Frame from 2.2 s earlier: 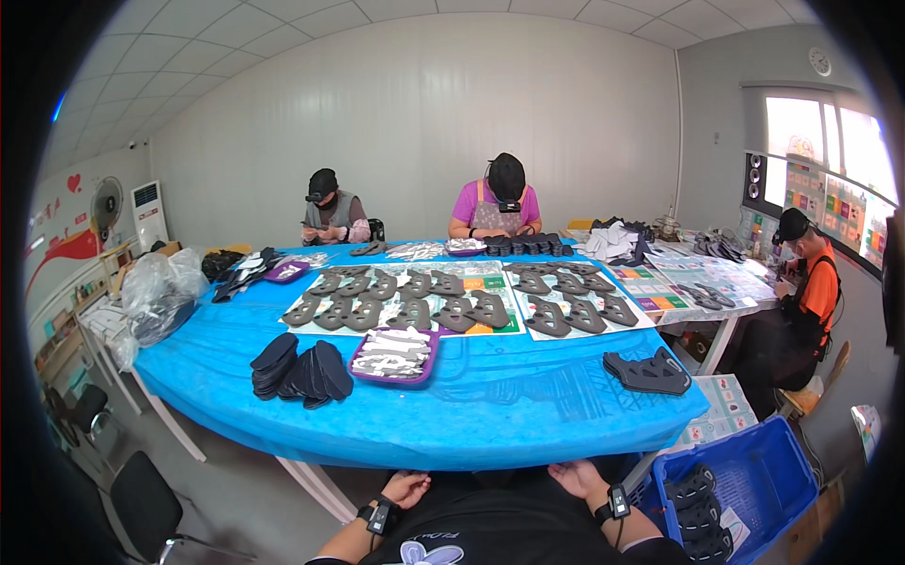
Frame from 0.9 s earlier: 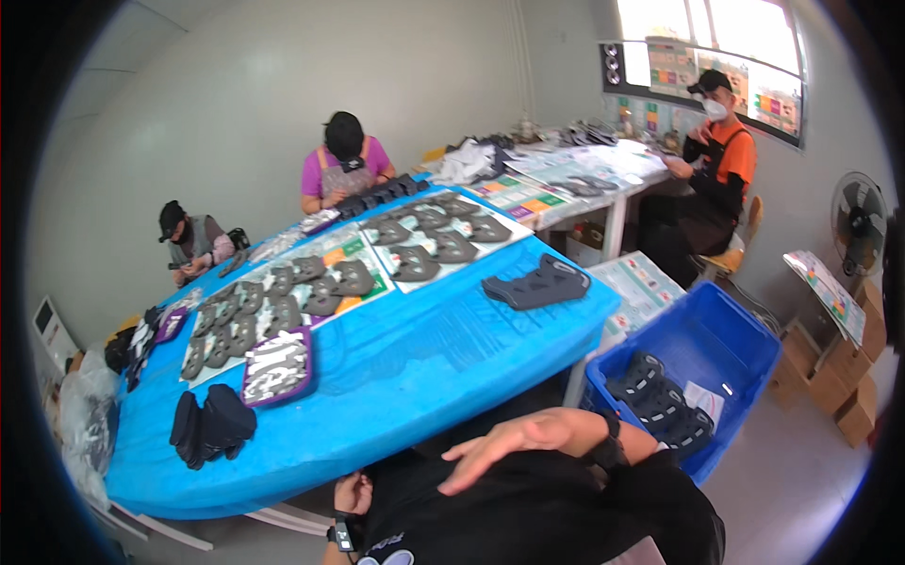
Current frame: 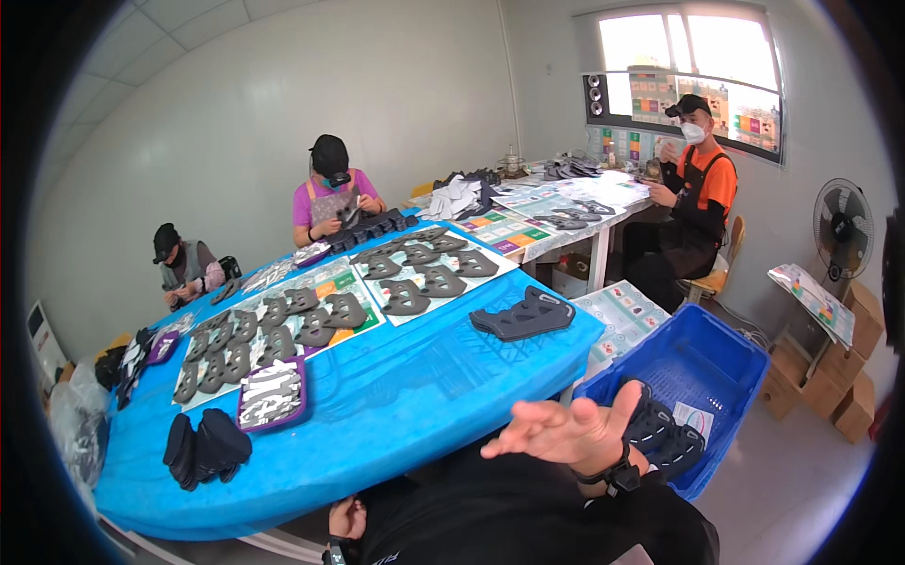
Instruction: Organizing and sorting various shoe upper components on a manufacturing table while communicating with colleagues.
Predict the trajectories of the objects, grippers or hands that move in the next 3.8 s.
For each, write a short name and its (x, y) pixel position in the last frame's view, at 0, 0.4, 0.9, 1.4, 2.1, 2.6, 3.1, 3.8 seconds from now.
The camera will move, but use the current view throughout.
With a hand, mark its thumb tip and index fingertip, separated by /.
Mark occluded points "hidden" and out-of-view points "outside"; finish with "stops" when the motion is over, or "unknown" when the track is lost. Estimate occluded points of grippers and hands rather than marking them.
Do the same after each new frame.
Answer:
right hand: (634, 380)/(580, 393) (610, 392)/(554, 457) (610, 397)/(554, 466) (676, 403)/(655, 470) (487, 493)/(485, 459) (506, 527)/(491, 548) (462, 449)/(444, 448) (472, 441)/(468, 440)

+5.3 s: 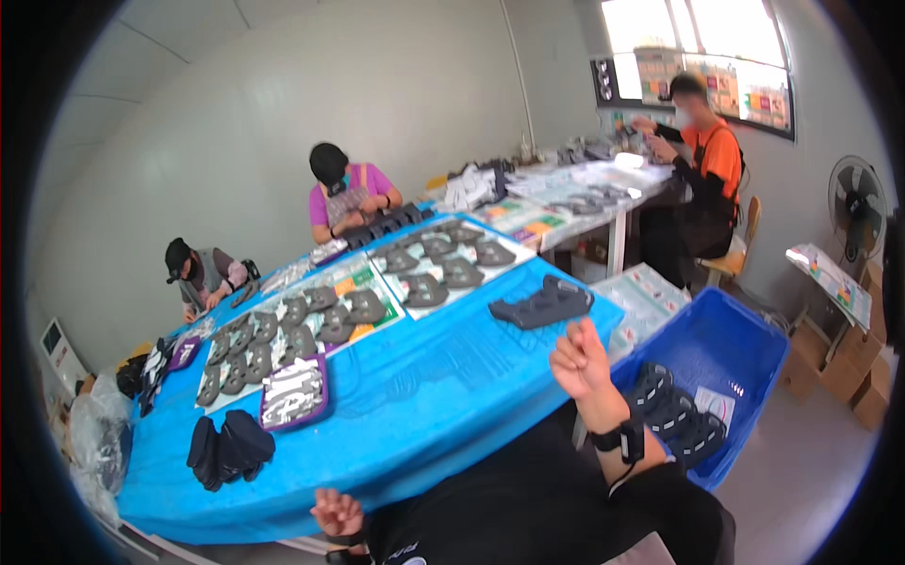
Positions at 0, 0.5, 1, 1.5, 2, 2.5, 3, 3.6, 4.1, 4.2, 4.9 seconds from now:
left hand: (315, 500)/(330, 507) (383, 492)/(384, 499) (374, 499)/(374, 496) stops
right hand: (591, 326)/(584, 339) (610, 318)/(605, 301) (620, 322)/(598, 301) (636, 364)/(627, 353) (622, 352)/(617, 355) (599, 381)/(599, 342) (581, 401)/(588, 358) (567, 413)/(575, 377) (561, 407)/(566, 369) (559, 408)/(564, 371) (559, 416)/(561, 378)

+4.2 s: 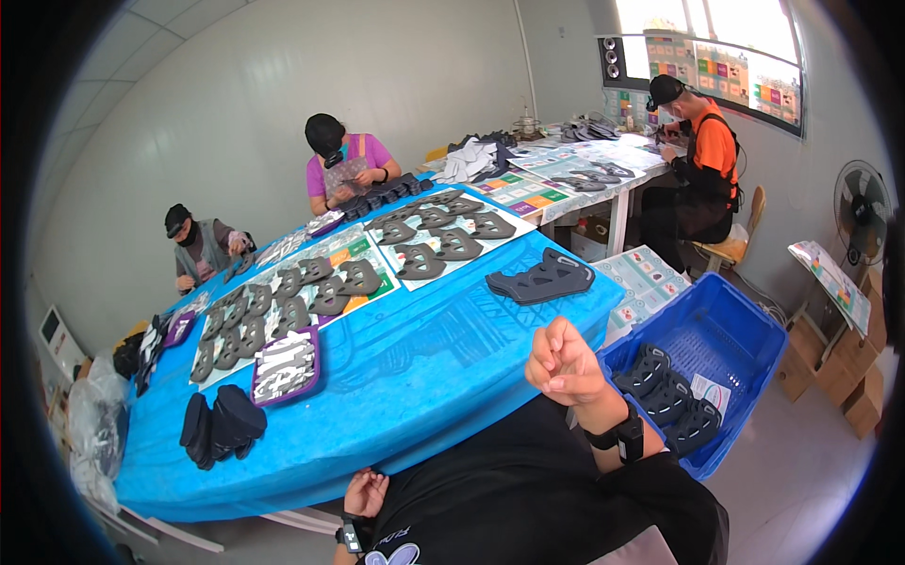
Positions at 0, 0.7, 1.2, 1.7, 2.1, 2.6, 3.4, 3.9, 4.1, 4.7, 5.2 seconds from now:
right hand: (554, 384)/(560, 345) (553, 392)/(556, 353) (549, 396)/(558, 372) (530, 391)/(535, 372) (502, 430)/(498, 423) (513, 416)/(512, 411) (501, 418)/(499, 404) (502, 417)/(502, 407) (504, 423)/(494, 416) (610, 315)/(608, 325) (695, 320)/(675, 287)

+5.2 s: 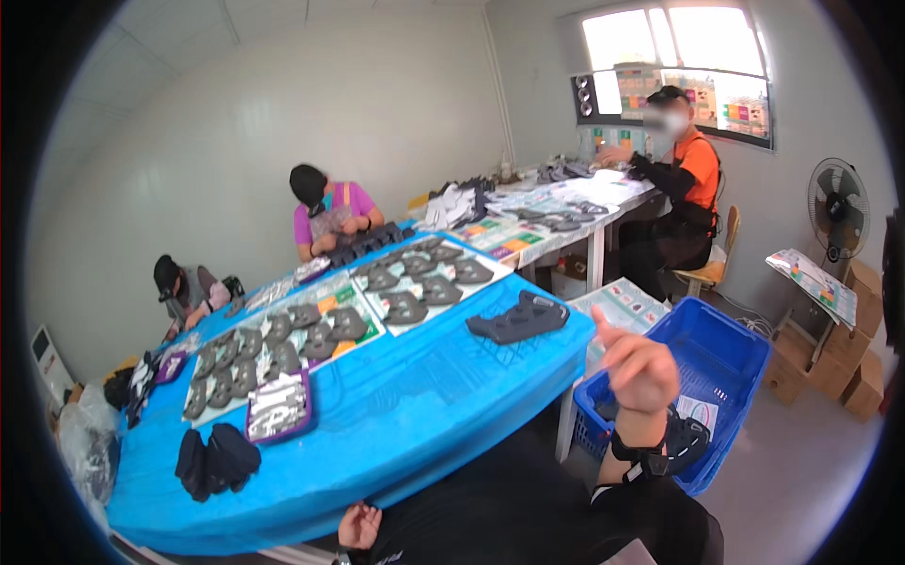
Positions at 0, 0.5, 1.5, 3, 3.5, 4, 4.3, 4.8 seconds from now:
left hand: (355, 507)/(358, 501) (292, 518)/(334, 463) (313, 487)/(328, 455) (380, 467)/(426, 476) (356, 461)/(394, 504) (331, 492)/(361, 478) (340, 492)/(368, 482) (366, 501)/(369, 517)
right hand: (662, 344)/(641, 317) (442, 427)/(420, 489) (626, 438)/(606, 375) (496, 457)/(488, 465) (479, 410)/(473, 463) (500, 416)/(461, 435) (491, 431)/(466, 441) (481, 457)/(491, 457)

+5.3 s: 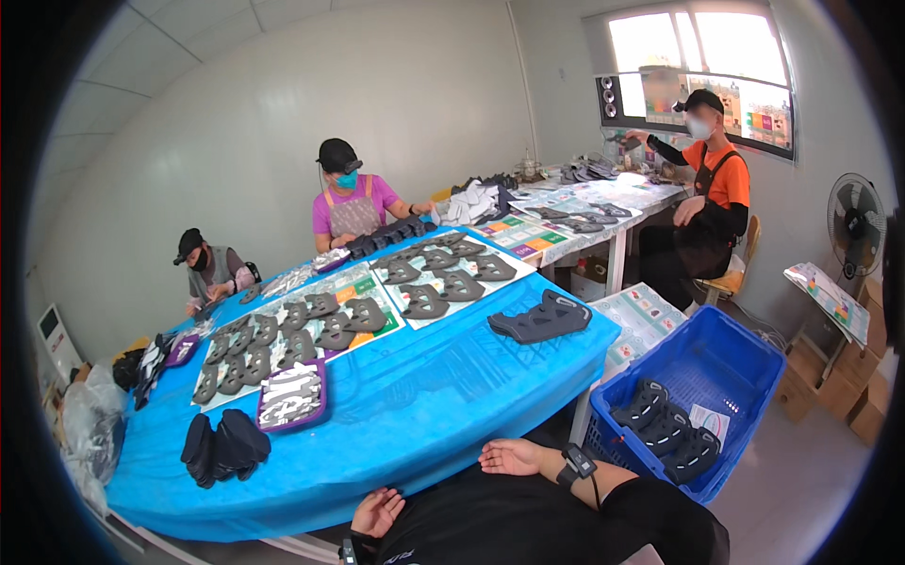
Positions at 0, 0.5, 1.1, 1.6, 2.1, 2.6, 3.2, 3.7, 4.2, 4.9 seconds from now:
left hand: (377, 492)/(382, 489) (382, 493)/(383, 486) (386, 502)/(388, 496) (385, 501)/(387, 499) (386, 502)/(386, 490) (388, 500)/(389, 489) (381, 496)/(386, 488) outside outside (396, 491)/(411, 486)

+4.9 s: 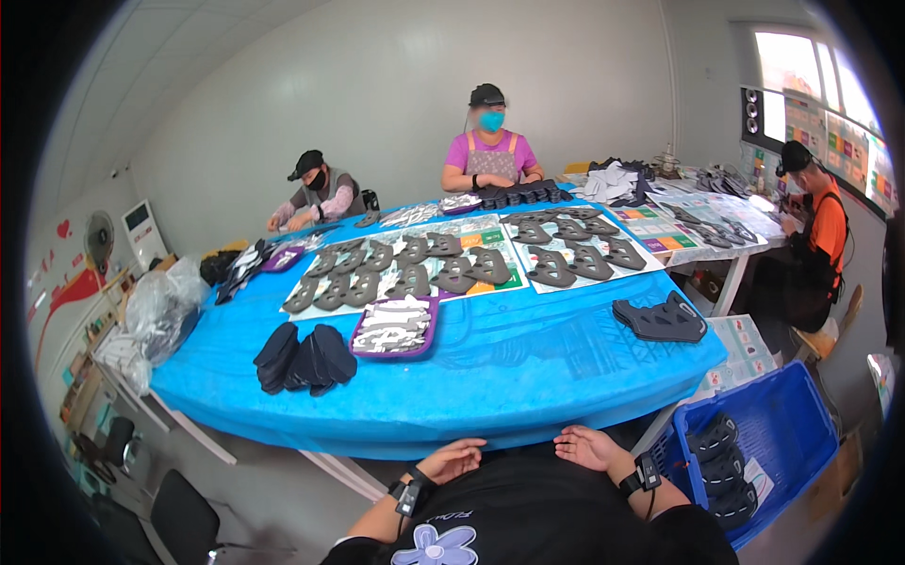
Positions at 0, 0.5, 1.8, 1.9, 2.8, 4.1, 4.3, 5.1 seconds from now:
left hand: (465, 445)/(480, 445) (444, 435)/(454, 436) (455, 450)/(458, 442) (454, 450)/(458, 442) (448, 454)/(452, 439) stops

